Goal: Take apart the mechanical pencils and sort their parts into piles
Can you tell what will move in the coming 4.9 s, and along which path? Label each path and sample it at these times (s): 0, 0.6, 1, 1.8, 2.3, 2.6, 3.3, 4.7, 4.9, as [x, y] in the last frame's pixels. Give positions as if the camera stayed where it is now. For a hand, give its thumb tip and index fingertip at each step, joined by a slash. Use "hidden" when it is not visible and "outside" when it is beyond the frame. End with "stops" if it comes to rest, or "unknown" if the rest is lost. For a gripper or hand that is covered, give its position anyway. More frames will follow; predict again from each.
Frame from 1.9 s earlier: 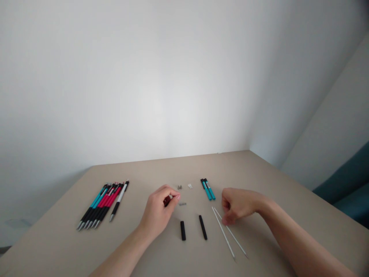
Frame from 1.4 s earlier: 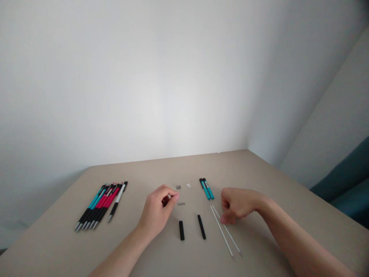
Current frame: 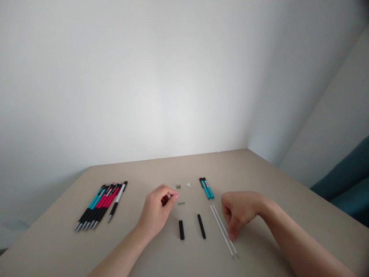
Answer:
black rubber grip sleeve: [164, 200] [164, 200] [165, 200] [165, 200] [173, 205] [179, 204] [180, 195] [173, 188] [173, 188]
left hand: [176, 196]/[177, 201] [176, 196]/[177, 201] [176, 196]/[177, 201] [176, 196]/[177, 201] [183, 207]/[187, 194] [185, 204]/[187, 193] [179, 197]/[181, 195] [173, 192]/[174, 187] [172, 192]/[173, 189]
right hand: [234, 243]/[238, 230] [233, 236]/[240, 225] [232, 235]/[239, 225] [229, 229]/[238, 228] [192, 206]/[187, 200] [187, 208]/[186, 207] [187, 192]/[188, 200] [190, 204]/[188, 205] [187, 206]/[185, 207]

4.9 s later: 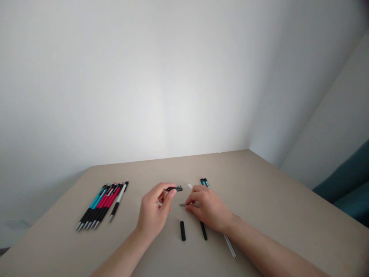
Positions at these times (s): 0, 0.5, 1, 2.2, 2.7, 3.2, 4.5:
black rubber grip sleeve: [174, 189] [173, 189] [174, 189] [174, 189] [179, 190] [182, 193] [181, 200]
left hand: [174, 192]/[175, 189] [174, 192]/[175, 189] [174, 192]/[175, 188] [174, 192]/[174, 188] [176, 195]/[177, 190] [180, 196]/[182, 194] [182, 195]/[185, 197]
right hand: [189, 207]/[186, 208] [190, 205]/[189, 208] [190, 205]/[184, 199] [187, 205]/[184, 206] [186, 195]/[182, 189] [189, 192]/[190, 201] [180, 212]/[186, 215]

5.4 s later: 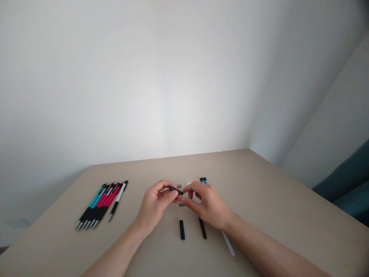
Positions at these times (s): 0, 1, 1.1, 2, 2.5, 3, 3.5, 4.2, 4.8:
black rubber grip sleeve: [176, 190] [180, 191] [180, 191] [181, 190] [182, 190] [182, 190] [182, 190] [186, 185] [183, 188]
left hand: [177, 191]/[176, 189] [179, 197]/[181, 188] [180, 197]/[181, 191] [180, 194]/[183, 199] [181, 195]/[182, 201] [181, 195]/[181, 202] [180, 196]/[181, 202] [178, 190]/[179, 192] [181, 191]/[181, 190]
right hand: [183, 199]/[183, 194] [182, 195]/[179, 194] [182, 194]/[178, 193] [183, 192]/[183, 194] [184, 193]/[184, 195] [183, 193]/[184, 196] [183, 193]/[185, 197] [187, 189]/[184, 187] [184, 192]/[181, 192]

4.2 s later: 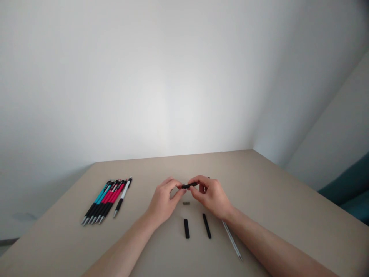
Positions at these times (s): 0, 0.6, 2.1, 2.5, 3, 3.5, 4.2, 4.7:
black rubber grip sleeve: [191, 185] [187, 187] [187, 189] [187, 190] [187, 188] [191, 190] [191, 195] [198, 185]
left hand: [183, 189]/[183, 191] [185, 190]/[185, 190] [186, 193]/[185, 201] [187, 194]/[185, 201] [184, 190]/[185, 190] [182, 191]/[183, 194] [184, 193]/[175, 206] [181, 192]/[181, 202]
right hand: [192, 189]/[189, 186] [188, 191]/[186, 191] [191, 195]/[190, 198] [191, 195]/[192, 199] [189, 191]/[186, 187] [188, 193]/[187, 194] [188, 194]/[196, 204] [200, 187]/[193, 185]

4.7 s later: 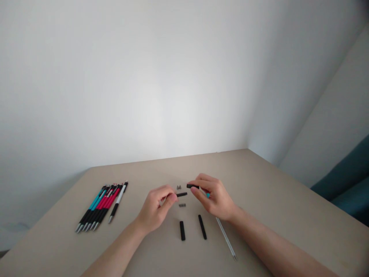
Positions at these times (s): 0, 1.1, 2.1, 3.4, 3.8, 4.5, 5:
black rubber grip sleeve: [193, 186] [175, 233] [178, 229] stops
thin black pencil barrel: [180, 195] [172, 185] [173, 186] [179, 196] [180, 195] [184, 195] [185, 202]
left hand: [176, 195]/[176, 205] [168, 188]/[170, 197] [169, 189]/[171, 199] [177, 199]/[178, 200] [173, 193]/[177, 195] [180, 203]/[180, 207] [180, 201]/[181, 208]
right hand: [194, 189]/[188, 187] [178, 252]/[175, 226] [182, 243]/[178, 226] [189, 197]/[187, 198] [188, 200]/[186, 200] [186, 196]/[186, 201] [186, 196]/[186, 205]

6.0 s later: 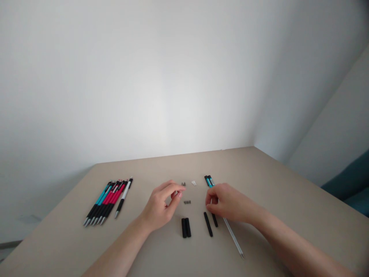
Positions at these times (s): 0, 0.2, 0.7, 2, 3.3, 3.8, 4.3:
thin black pencil barrel: [214, 216] [213, 221] [210, 225] stops
right hand: [214, 206]/[209, 210] [215, 209]/[209, 212] [220, 234]/[208, 213] [221, 227]/[205, 231] [219, 236]/[206, 231] [218, 238]/[206, 231] [216, 238]/[206, 232]

